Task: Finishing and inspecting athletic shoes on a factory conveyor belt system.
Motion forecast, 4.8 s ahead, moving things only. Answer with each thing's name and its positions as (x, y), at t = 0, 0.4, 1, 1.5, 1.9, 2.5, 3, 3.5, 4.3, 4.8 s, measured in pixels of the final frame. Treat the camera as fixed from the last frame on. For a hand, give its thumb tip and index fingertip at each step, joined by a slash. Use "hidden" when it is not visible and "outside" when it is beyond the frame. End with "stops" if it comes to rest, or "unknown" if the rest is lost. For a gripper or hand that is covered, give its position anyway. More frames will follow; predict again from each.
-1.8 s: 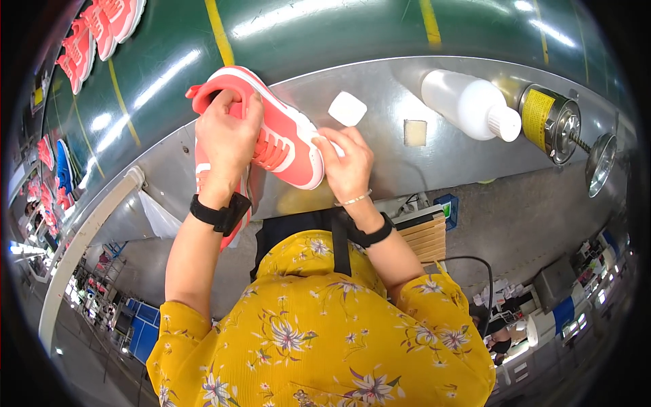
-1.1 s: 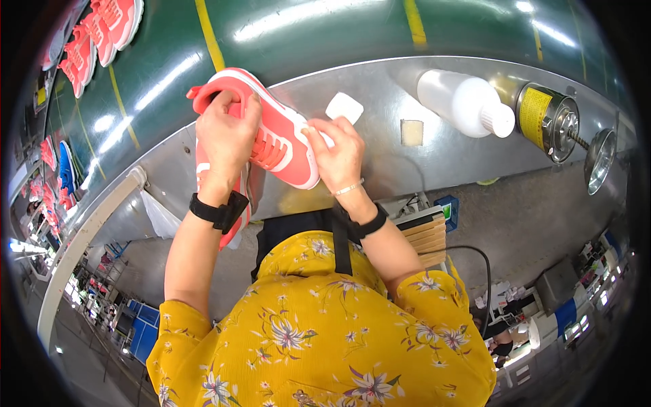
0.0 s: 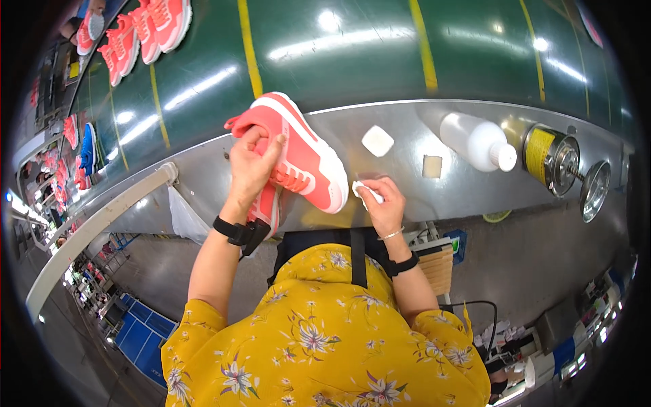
coral sneaker with white sole: (297, 155) (287, 151) (223, 169) (233, 154) (217, 18) (213, 26) stops
coral sneaker with white sole: (264, 203) (264, 203) (256, 194) (270, 179) (254, 30) (259, 35) stops
coral sneaker with white sole: (171, 20) (171, 20) (171, 20) (171, 20) (171, 20) (178, 13) (177, 20) (149, 46) (280, 169) (284, 165)
coral sneaker with white sole: (146, 35) (146, 35) (146, 35) (146, 35) (146, 35) (144, 34) (145, 36) (143, 77) (294, 213) (298, 211)
small white wiping cloth: (362, 190) (369, 189) (358, 161) (362, 163) (374, 167) (380, 177) (380, 176) (380, 163) (456, 172) (550, 155)
left hand: (281, 138)/(276, 138) (278, 137)/(273, 138) (244, 215)/(233, 199) (258, 205)/(248, 192) (246, 66)/(239, 51) (185, 13)/outside (178, 25)/(158, 7) (127, 60)/(122, 64) (261, 177)/(263, 180) (263, 163)/(263, 163)
right hand: (360, 188)/(363, 184) (366, 186)/(368, 181) (357, 161)/(359, 156) (358, 161)/(361, 156) (371, 165)/(373, 161) (377, 174)/(379, 170) (377, 171)/(379, 168) (380, 159)/(382, 157) (453, 171)/(458, 167) (550, 158)/(556, 153)

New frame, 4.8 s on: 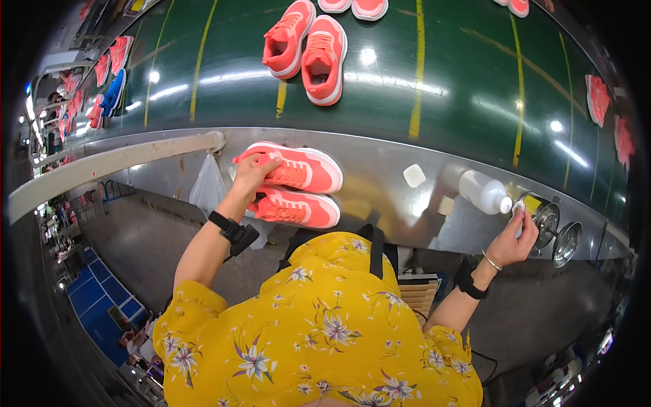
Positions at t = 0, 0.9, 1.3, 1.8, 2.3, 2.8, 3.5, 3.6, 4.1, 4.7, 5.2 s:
coral sneaker with white sole: (293, 168) (315, 166) (310, 164) (314, 165) (318, 162) (308, 165) (317, 162) (315, 169) (328, 159) (325, 164) (326, 166)
small white wiping cloth: (519, 208) (514, 202) (512, 200) (503, 205) (500, 201) (490, 194) (497, 193) (511, 190) (505, 200) (437, 183) (370, 178)
white plastic bottle: (484, 191) (484, 191) (484, 191) (487, 194) (488, 192) (482, 162) (481, 162) (475, 164) (492, 189) (485, 190) (485, 190)
left hand: (278, 159)/(277, 160) (302, 170)/(297, 170) (294, 170)/(291, 166) (299, 168)/(295, 169) (301, 164)/(292, 169) (288, 162)/(284, 164) (297, 159)/(294, 159) (297, 167)/(293, 169) (312, 161)/(305, 163) (317, 158)/(311, 163) (318, 161)/(313, 162)
right hand: (519, 209)/(525, 207) (513, 204)/(519, 201) (512, 203)/(516, 201) (491, 202)/(503, 205) (491, 192)/(506, 201) (507, 186)/(502, 180) (510, 184)/(504, 177) (512, 183)/(509, 185) (496, 191)/(509, 198) (438, 187)/(443, 184) (374, 181)/(374, 174)

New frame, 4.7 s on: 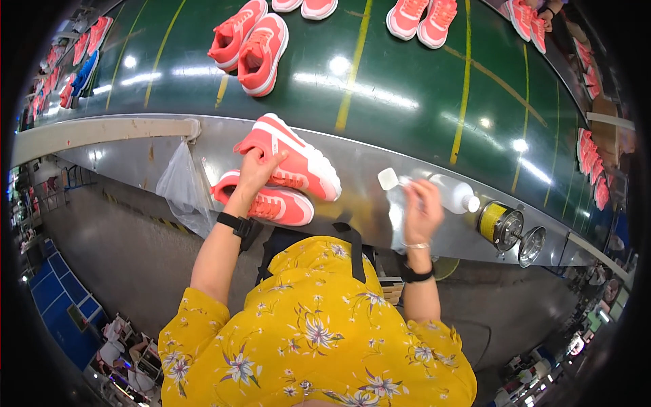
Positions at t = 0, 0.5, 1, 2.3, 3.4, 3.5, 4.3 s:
coral sneaker with white sole: (292, 159) (293, 161) (291, 159) (291, 157) (297, 156) (298, 156) (306, 153)
small white wiping cloth: (405, 183) (337, 175) (321, 157) (319, 153) (339, 172) (338, 173) (348, 172)
left hand: (284, 152)/(277, 157) (285, 155)/(279, 156) (288, 155)/(282, 155) (289, 155)/(281, 155) (294, 145)/(280, 155) (295, 145)/(281, 154) (308, 133)/(291, 140)
right hand: (406, 188)/(411, 184) (340, 178)/(341, 172) (326, 160)/(325, 155) (326, 158)/(326, 153) (340, 170)/(341, 165) stops

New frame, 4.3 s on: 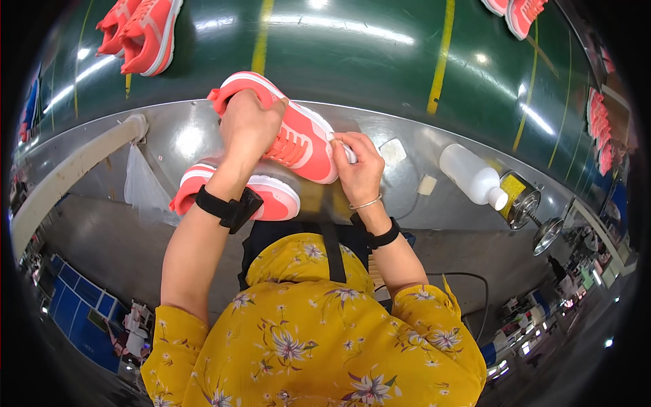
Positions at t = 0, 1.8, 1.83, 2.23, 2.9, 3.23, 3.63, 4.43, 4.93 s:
small white wiping cloth: (342, 148) (322, 123) (323, 126) (325, 131) (321, 126) (320, 124) (321, 128) (327, 138) (328, 139)
right hand: (336, 143)/(337, 137) (328, 136)/(329, 129) (328, 135)/(328, 129) (330, 139)/(331, 133) (327, 135)/(327, 127) (327, 133)/(326, 125) (327, 136)/(327, 129) (331, 144)/(333, 138) (330, 143)/(331, 136)

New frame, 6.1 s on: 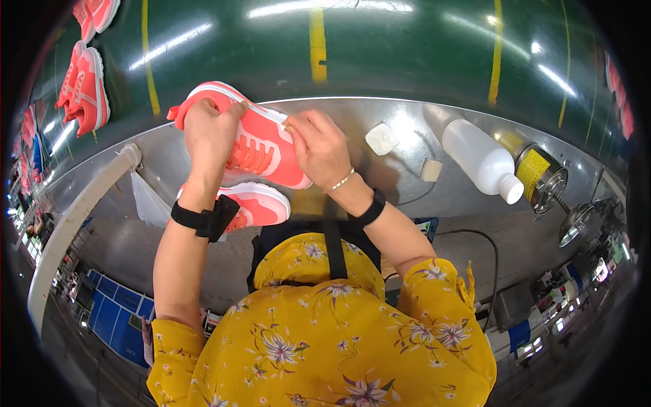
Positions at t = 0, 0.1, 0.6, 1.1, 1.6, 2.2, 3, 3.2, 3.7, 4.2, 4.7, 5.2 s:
coral sneaker with white sole: (247, 136) (248, 137) (248, 138) (243, 151) (243, 150) (243, 153) (243, 147) (246, 145) (248, 139) (242, 138) stops
coral sneaker with white sole: (237, 203) (237, 203) (237, 203) (237, 203) (237, 203) (237, 203) (237, 203) (237, 203) (237, 203) (228, 210) (226, 220) (228, 221)
small white wiping cloth: (286, 123) (298, 136) (309, 154) (315, 162) (297, 152) (308, 169) (294, 138) (316, 172) (321, 196) (299, 202) (274, 224) (268, 228)
left hand: (238, 106)/(226, 122) (236, 108)/(227, 121) (240, 107)/(223, 128) (222, 130)/(217, 150) (226, 139)/(218, 155) (222, 139)/(216, 158) (226, 127)/(217, 149) (228, 120)/(219, 145) (223, 136)/(211, 118) (217, 223)/(208, 217) (220, 236)/(205, 229) (227, 238)/(210, 230)
right hand: (295, 134)/(292, 127) (303, 144)/(301, 137) (317, 159)/(314, 152) (315, 165)/(314, 155) (293, 151)/(289, 144) (298, 165)/(298, 160) (285, 136)/(285, 133) (315, 169)/(315, 166) (321, 196)/(320, 191) (299, 203)/(298, 197) (282, 229)/(274, 224) (274, 227)/(266, 223)

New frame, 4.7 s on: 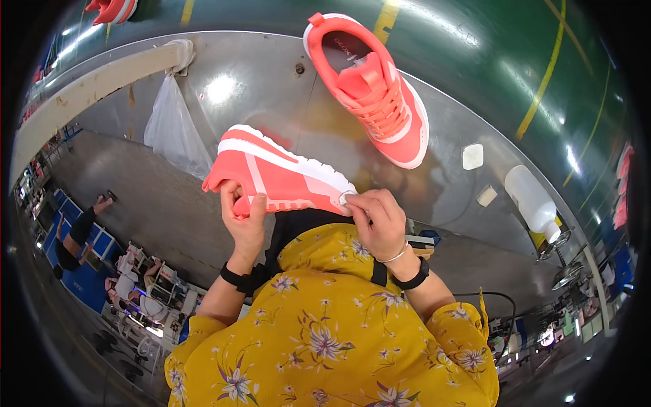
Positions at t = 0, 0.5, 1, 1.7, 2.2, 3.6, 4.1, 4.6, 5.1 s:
coral sneaker with white sole: (368, 94) (368, 94) (368, 94) (368, 94) (368, 94) (368, 94) (368, 94) (360, 93) (353, 87)
coral sneaker with white sole: (281, 175) (279, 177) (278, 176) (280, 176) (280, 175) (292, 160) (321, 156) (313, 156) (313, 156)
small white wiping cloth: (347, 199) (338, 201) (336, 191) (344, 200) (341, 193) (365, 196) (414, 191) (430, 189) (416, 154)
left hand: (262, 193)/(242, 178) (266, 197)/(246, 181) (269, 194)/(249, 178) (268, 194)/(249, 178) (267, 191)/(249, 177) (270, 155)/(256, 144) (261, 102)/(289, 64) (292, 88)/(330, 48) (369, 158)/(423, 110)
right hand: (351, 207)/(350, 200) (344, 202)/(341, 196) (341, 198)/(338, 189) (350, 205)/(348, 196) (347, 199)/(344, 191) (371, 199)/(371, 194) (414, 190)/(417, 187) (429, 189)/(433, 185) (415, 151)/(420, 145)

